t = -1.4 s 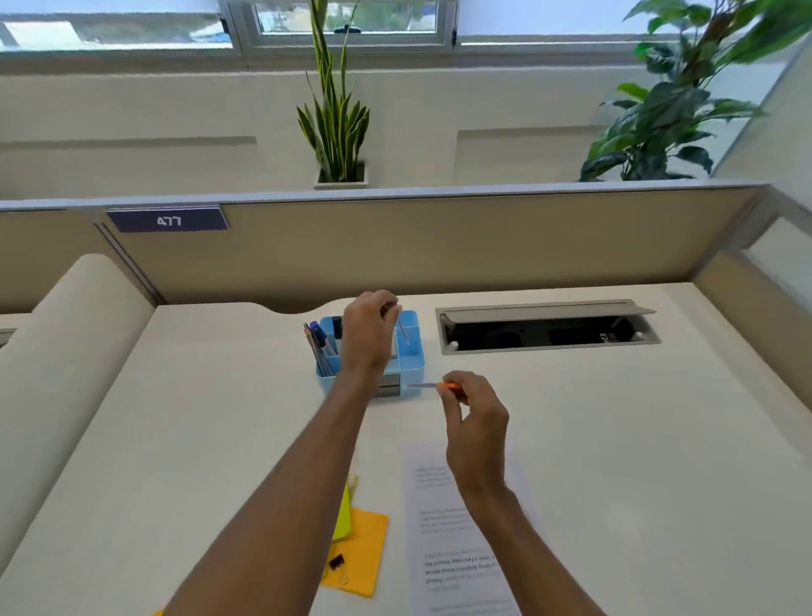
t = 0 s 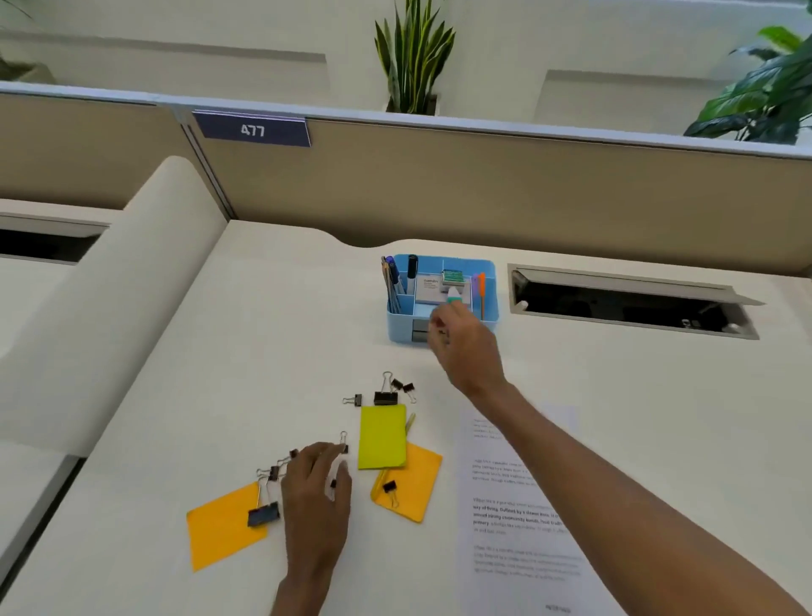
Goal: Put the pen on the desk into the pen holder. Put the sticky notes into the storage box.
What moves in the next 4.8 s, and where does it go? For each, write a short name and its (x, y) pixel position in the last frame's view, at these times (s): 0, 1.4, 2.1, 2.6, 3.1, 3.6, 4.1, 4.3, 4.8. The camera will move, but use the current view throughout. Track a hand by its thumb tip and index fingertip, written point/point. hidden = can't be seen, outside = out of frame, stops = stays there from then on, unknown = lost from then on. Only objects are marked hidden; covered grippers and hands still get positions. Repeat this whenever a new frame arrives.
yellow-capped pen: (410, 423) (505, 270) (483, 276) (481, 288) stops
yellow-green sticky note pad: (382, 436) (382, 436) (382, 436) (382, 436) (382, 436) (382, 436) (382, 436) (382, 436) (360, 434)
orange sticky note pad: (409, 481) (409, 481) (409, 481) (409, 481) (411, 487) (413, 487) (381, 447) stops
left hand: (340, 473)/(339, 449) (361, 546)/(361, 521) (355, 557)/(361, 523) (357, 545)/(359, 506) (405, 521)/(409, 513) (368, 525)/(373, 506) (362, 487)/(361, 469) (372, 490)/(360, 474) (365, 454)/(345, 421)
right hand: (433, 325)/(434, 323) (517, 259)/(521, 242) (485, 276)/(482, 264) (409, 393)/(410, 380) (410, 491)/(419, 457) (425, 480)/(429, 462) (383, 444)/(392, 422) (383, 442)/(393, 410) (388, 434)/(391, 416)

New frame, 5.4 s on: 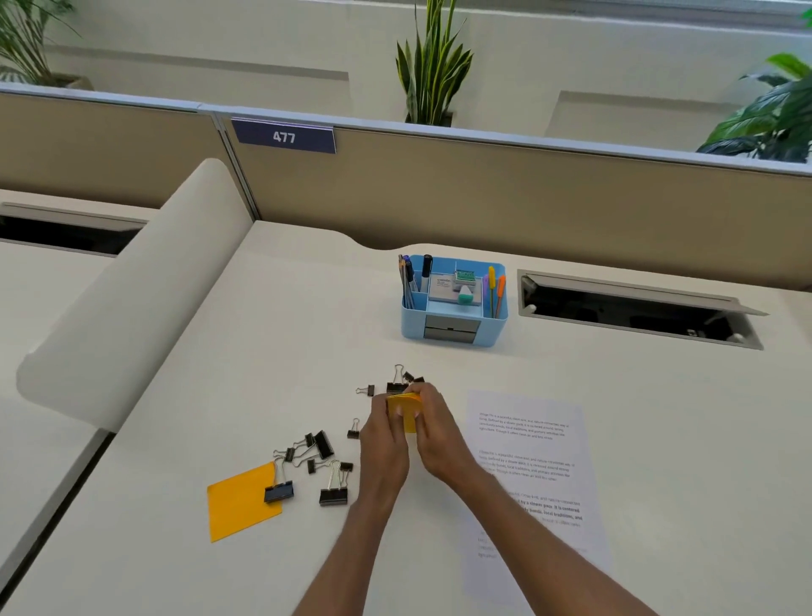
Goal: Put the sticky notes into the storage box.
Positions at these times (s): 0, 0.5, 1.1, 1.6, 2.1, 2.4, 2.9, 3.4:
yellow-green sticky note pad: (403, 401) (439, 245) hidden hidden hidden hidden hidden hidden
orange sticky note pad: (405, 411) (436, 266) (437, 252) (434, 263) stops
orange sticky note pad: (242, 500) (242, 500) (242, 500) (242, 500) (242, 500) (242, 500) (234, 501) (281, 430)
left hand: (394, 409)/(404, 410) (417, 254)/(426, 252) (421, 241)/(422, 240) (407, 236)/(413, 238) (346, 348)/(353, 332) (346, 500)/(332, 473) (318, 540)/(306, 503) (329, 515)/(326, 488)
right hand: (417, 412)/(404, 397) (460, 253)/(452, 248) (453, 238)/(445, 237) (460, 254)/(449, 245) (388, 309)/(380, 291) (253, 461)/(244, 437) (256, 498)/(240, 466) (300, 420)/(280, 394)

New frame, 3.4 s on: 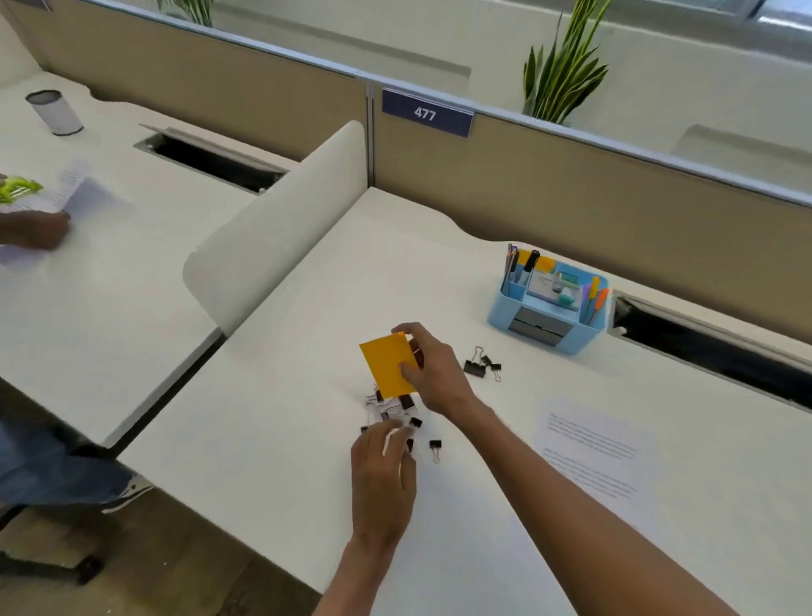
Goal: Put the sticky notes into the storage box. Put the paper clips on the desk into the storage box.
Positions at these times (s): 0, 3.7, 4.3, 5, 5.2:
orange sticky note pad: (390, 365) (551, 263) stops
translucent grey organizer drawer: (535, 333) (554, 343) (554, 353) (543, 350) (543, 350)
left hand: (407, 454)/(410, 430) (541, 327)/(551, 301) (537, 325)/(557, 302) (469, 346)/(476, 323) (458, 362)/(462, 337)
right hand: (405, 363)/(395, 334) (540, 335)/(525, 339) (541, 351)/(529, 362) (505, 383)/(515, 371) (510, 389)/(510, 364)

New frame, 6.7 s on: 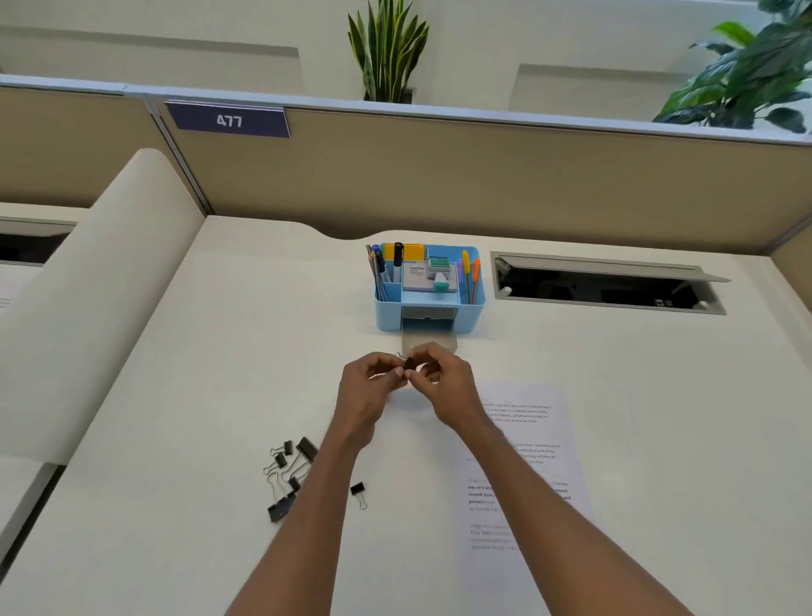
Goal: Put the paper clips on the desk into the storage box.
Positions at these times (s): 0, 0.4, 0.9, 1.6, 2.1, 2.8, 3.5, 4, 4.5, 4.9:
small black binder clip: (401, 367) (420, 326) (417, 328) hidden hidden hidden hidden hidden hidden hidden
small black binder clip: (410, 363) (430, 323) (429, 330) hidden hidden hidden hidden hidden hidden hidden
small black binder clip: (287, 447) (287, 447) (287, 447) (281, 451) (277, 454) (308, 408) (326, 414) (421, 339) (418, 334) hidden
small black binder clip: (280, 460) (280, 460) (280, 460) hidden hidden (276, 456) (305, 413) hidden hidden hidden
left hand: (401, 370)/(405, 365) (421, 335)/(421, 323) (418, 342)/(424, 322) (310, 454)/(312, 428) (264, 513)/(258, 489) (279, 460)/(279, 439) (311, 411)/(308, 417) (333, 410)/(335, 407) (301, 438)/(305, 431) (312, 452)/(311, 435)
right hand: (409, 375)/(411, 359) (424, 330)/(431, 325) (437, 322)/(428, 332) (331, 437)/(324, 427) (281, 459)/(285, 446) (312, 410)/(304, 408) (314, 421)/(306, 406) (425, 341)/(418, 337) (426, 329)/(423, 339) (370, 388)/(366, 375)

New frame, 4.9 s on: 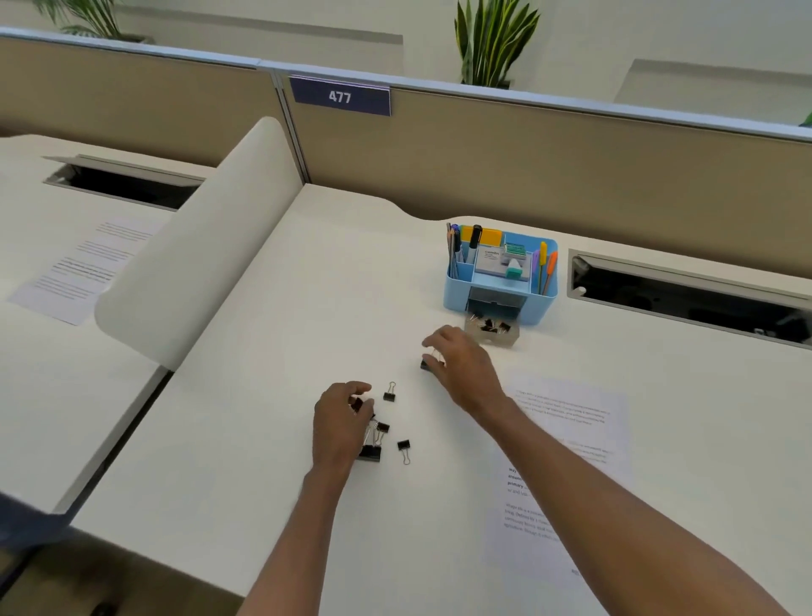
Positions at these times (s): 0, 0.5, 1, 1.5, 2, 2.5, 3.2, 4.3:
small black binder clip: (403, 446) (403, 446) (403, 446) (404, 443) (468, 336) (476, 315) hidden hidden
left hand: (367, 404)/(369, 389) (369, 427)/(367, 407) (381, 424)/(380, 419) (380, 429)/(381, 413) (376, 430)/(380, 417) (377, 431)/(380, 414) (361, 440)/(347, 405) (341, 448)/(339, 432)
right hand: (429, 356)/(427, 344) (402, 404)/(394, 402) (406, 420)/(393, 417) (415, 449)/(410, 449) (472, 344)/(468, 341) (483, 318)/(476, 308) (372, 419)/(366, 415) (366, 442)/(356, 435)

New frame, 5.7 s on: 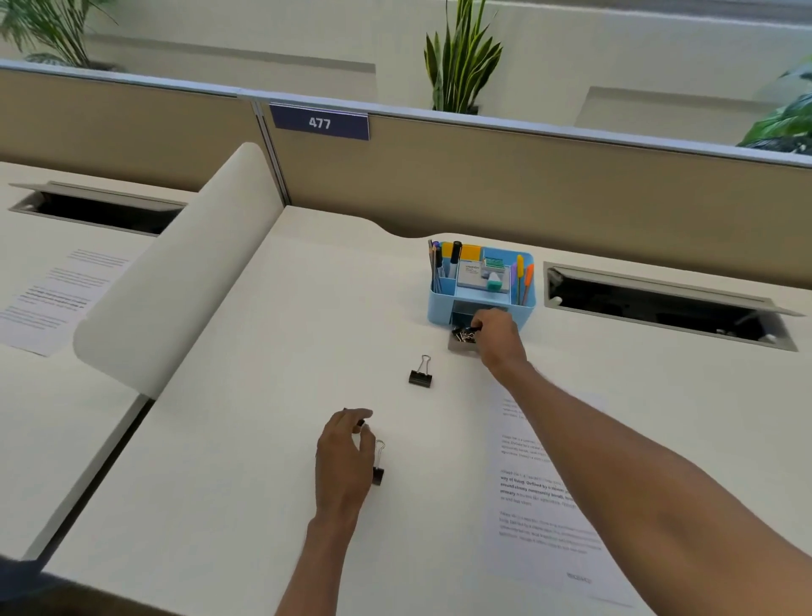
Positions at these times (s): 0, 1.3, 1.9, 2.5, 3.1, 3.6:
translucent grey organizer drawer: (466, 340) (483, 335) (488, 319) (496, 318) hidden hidden
translucent grey organizer drawer: (477, 307) (477, 307) (477, 307) (492, 312) (487, 324) (486, 326)
left hand: (360, 429)/(371, 414) (459, 318)/(479, 293) (462, 315)/(479, 293) (470, 313)/(480, 294) (456, 319)/(477, 291) (457, 312)/(472, 285)
right hand: (486, 328)/(476, 331) (483, 358)/(476, 354) (481, 335)/(478, 333) (472, 304)/(467, 308) (473, 322)/(467, 332) (477, 330)/(469, 341)

